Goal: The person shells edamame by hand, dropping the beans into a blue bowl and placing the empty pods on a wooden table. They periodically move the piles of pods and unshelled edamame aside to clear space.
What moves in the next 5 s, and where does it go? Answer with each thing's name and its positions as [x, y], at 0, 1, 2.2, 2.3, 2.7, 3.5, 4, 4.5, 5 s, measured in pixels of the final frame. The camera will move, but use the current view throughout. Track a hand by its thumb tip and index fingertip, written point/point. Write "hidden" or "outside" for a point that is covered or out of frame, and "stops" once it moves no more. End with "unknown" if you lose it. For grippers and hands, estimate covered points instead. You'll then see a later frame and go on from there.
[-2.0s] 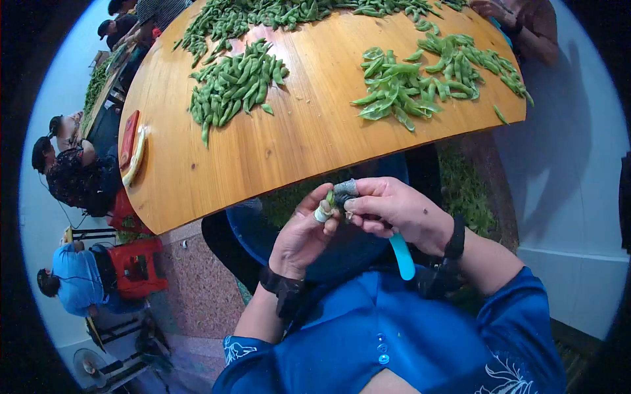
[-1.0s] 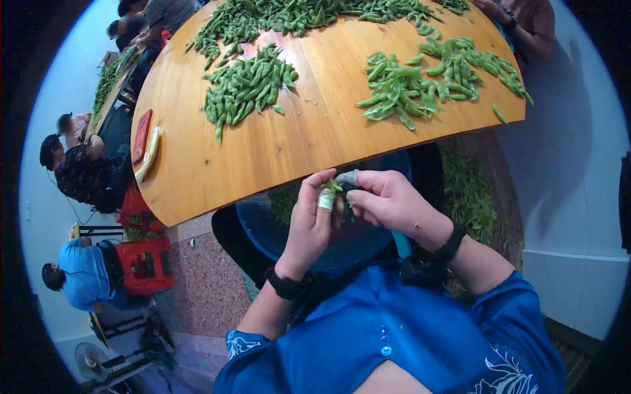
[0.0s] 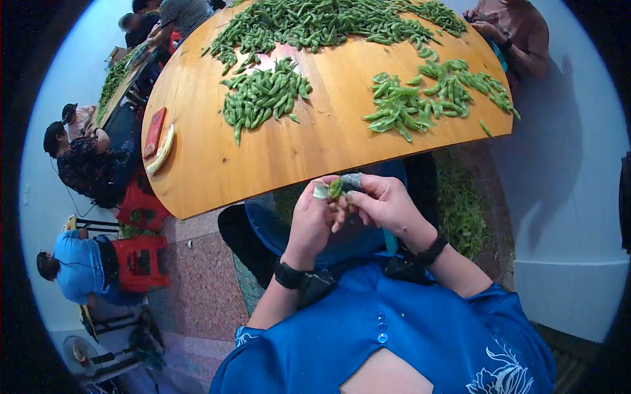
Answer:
turquoise-handled shelling tool: [389, 237] [376, 228] [394, 176] [382, 179] [387, 198] [388, 220] [388, 221] [388, 223] [412, 192]
green edamame pod: hidden hidden [298, 117] [312, 124] [330, 147] [332, 170] [328, 178] [334, 172] hidden
left hand: [328, 186]/[338, 180] [329, 191]/[337, 188] [293, 124]/[288, 122] [309, 133]/[308, 126] [326, 165]/[329, 135] [327, 177]/[334, 161] [326, 180]/[336, 172] [337, 194]/[343, 178] [290, 132]/[288, 123]
right hand: [349, 195]/[339, 189] [339, 185]/[329, 188] [360, 129]/[349, 130] [346, 134]/[337, 138] [343, 159]/[339, 167] [351, 174]/[341, 177] [345, 184]/[333, 170] [350, 175]/[341, 166] [384, 138]/[374, 129]

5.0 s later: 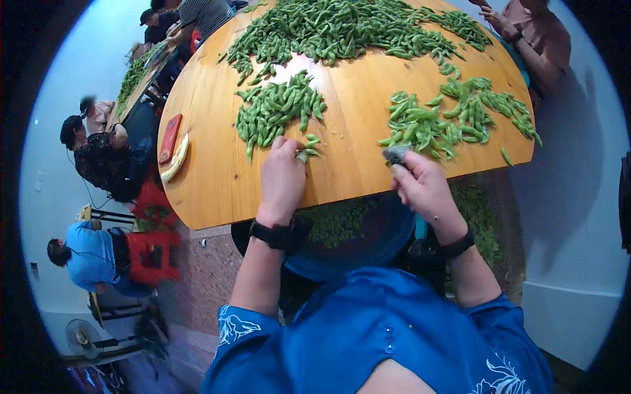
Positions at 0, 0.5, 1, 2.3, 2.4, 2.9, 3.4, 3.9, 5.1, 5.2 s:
turquoise-handled shelling tool: [420, 227] [399, 240] [400, 255] [397, 259] [395, 258] [391, 260] [437, 203] [413, 224] [394, 254] [395, 253]
long green edamame pod: [307, 152] [347, 179] [350, 195] [345, 203] [346, 201] [339, 210] [422, 140] hidden hidden hidden
green edamame pod: [313, 143] [313, 143] [313, 143] [313, 143] [313, 143] [313, 143] [313, 143] [332, 176] [353, 181] [353, 180]
short green edamame pod: [313, 137] [313, 137] [313, 137] [313, 137] [313, 137] [313, 137] [313, 137] [342, 153] [348, 160] [348, 160]
left hand: [301, 155]/[299, 145] [337, 195]/[342, 169] [341, 212]/[350, 181] [344, 204]/[352, 192] [342, 205]/[351, 193] [334, 216]/[347, 203] [328, 212]/[325, 203] [328, 154]/[327, 149] [344, 205]/[352, 184] [344, 206]/[350, 188]
right hand: [396, 169]/[387, 157] [361, 191]/[349, 193] [363, 208]/[352, 209] [357, 213]/[346, 210] [357, 212]/[346, 208] [356, 213]/[344, 210] [422, 148]/[416, 144] [384, 174]/[374, 164] [363, 206]/[354, 206] [361, 207]/[351, 207]

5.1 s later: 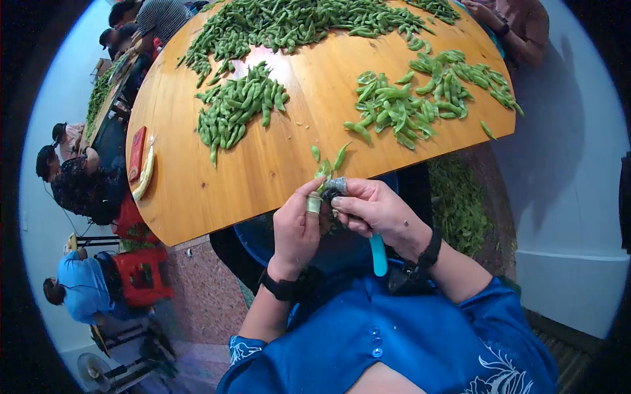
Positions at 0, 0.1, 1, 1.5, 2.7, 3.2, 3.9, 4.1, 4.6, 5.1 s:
turquoise-handled shelling tool: [378, 249] [379, 248] [394, 232] [402, 223] [396, 246] [394, 249] [392, 252] [391, 255] [388, 256] hidden
short green edamame pod: [315, 153] [315, 153] [315, 153] [317, 159] [319, 193] [328, 202] [331, 205] [331, 206] [324, 205] hidden
split empty edamame pod: [341, 157] [341, 157] [341, 157] [341, 157] [341, 157] [341, 157] [341, 157] [341, 157] [341, 157] [351, 143]
left hand: [317, 202]/[322, 178] [317, 202]/[321, 182] [300, 211]/[309, 184] [309, 162]/[310, 155] [315, 198]/[321, 181] [324, 207]/[329, 188] [324, 210]/[330, 193] [321, 212]/[330, 193] [322, 206]/[326, 197] [326, 229]/[331, 218]
right hand: [337, 201]/[328, 202] [335, 202]/[324, 204] [378, 138]/[374, 128] [355, 172]/[344, 166] [345, 204]/[333, 208] [346, 209]/[338, 217] [347, 212]/[339, 216] [348, 213]/[339, 217] [340, 216]/[329, 210] [362, 160]/[355, 149]

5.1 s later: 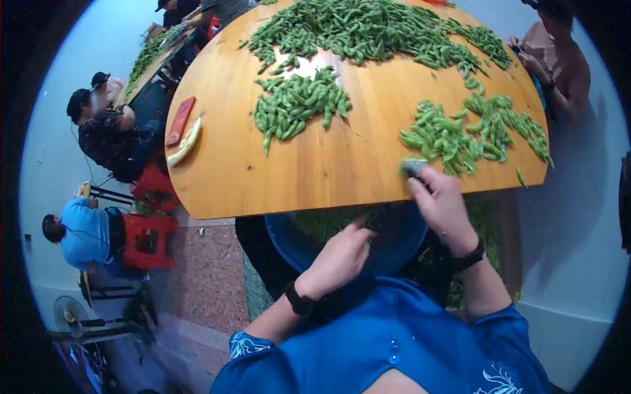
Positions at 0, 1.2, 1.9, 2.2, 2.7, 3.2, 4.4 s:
turquoise-handled shelling tool: hidden [426, 250] [420, 270] [427, 267] [409, 276] [410, 266] [430, 249]
green edamame pod: hidden [375, 185] [379, 210] [378, 218] [371, 217] [372, 212] hidden
left hand: [364, 238]/[370, 228] [373, 202]/[373, 172] [372, 218]/[378, 200] [370, 215]/[381, 201] [367, 218]/[377, 205] [361, 228]/[376, 224] [377, 196]/[381, 169]
right hand: [413, 181]/[409, 169] [389, 201]/[371, 194] [394, 218]/[379, 214] [393, 223]/[384, 222] [381, 228]/[372, 220] [389, 213]/[378, 204] [399, 195]/[389, 201]

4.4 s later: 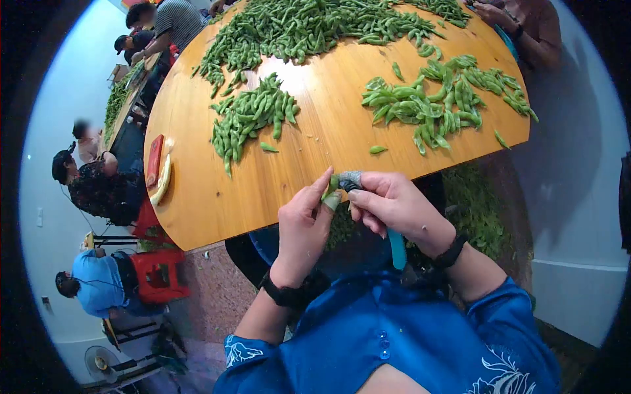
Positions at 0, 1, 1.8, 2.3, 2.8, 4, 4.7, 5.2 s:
turquoise-handled shelling tool: [396, 244] [402, 271] [388, 279] [410, 259] hidden hidden hidden hidden
curved light green edamame pod: [334, 183] [371, 179] stops
green edamame pod: hidden [340, 223] [338, 227] [325, 231] [325, 214] [336, 224] [334, 224] [340, 230]
left hand: [333, 198]/[330, 170] [347, 227]/[350, 206] [322, 219]/[334, 217] [302, 223]/[314, 222] [329, 225]/[325, 190] [327, 231]/[332, 217] [315, 224]/[330, 220] [333, 234]/[340, 218]
right hand: [351, 194]/[343, 202] [359, 228]/[352, 234] [353, 233]/[342, 229] [382, 209]/[372, 194] [336, 215]/[340, 204] [344, 229]/[354, 228] [349, 234]/[354, 229] [349, 240]/[351, 230]

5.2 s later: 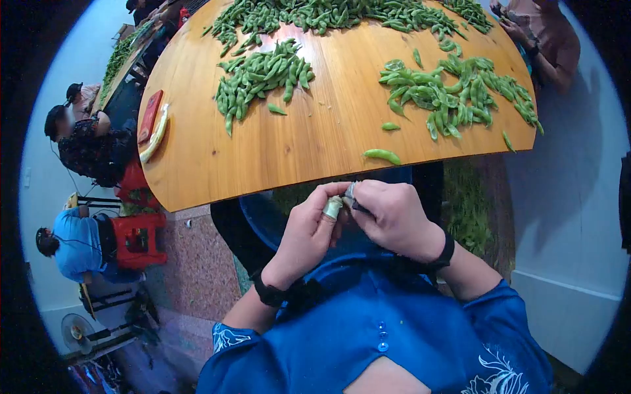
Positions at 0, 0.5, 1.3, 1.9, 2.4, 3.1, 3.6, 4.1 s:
turquoise-handled shelling tool: hidden hidden [415, 187] [404, 236] [401, 248] [391, 253] [398, 246] [382, 253]
pointed green edamame pod: hidden hidden [325, 111] [343, 169] [343, 182] [341, 189] [341, 192] [332, 187]
left hand: [339, 204]/[348, 189] [329, 201]/[333, 194] [316, 128]/[316, 116] [342, 191]/[342, 167] [345, 202]/[342, 184] [338, 203]/[340, 188] [328, 196]/[342, 182] [328, 191]/[333, 184]
right hand: [355, 212]/[358, 202] [387, 158]/[392, 151] [373, 134]/[356, 136] [357, 189]/[339, 185] [357, 201]/[341, 198] [357, 198]/[346, 201] [359, 198]/[349, 201] [345, 203]/[334, 198]

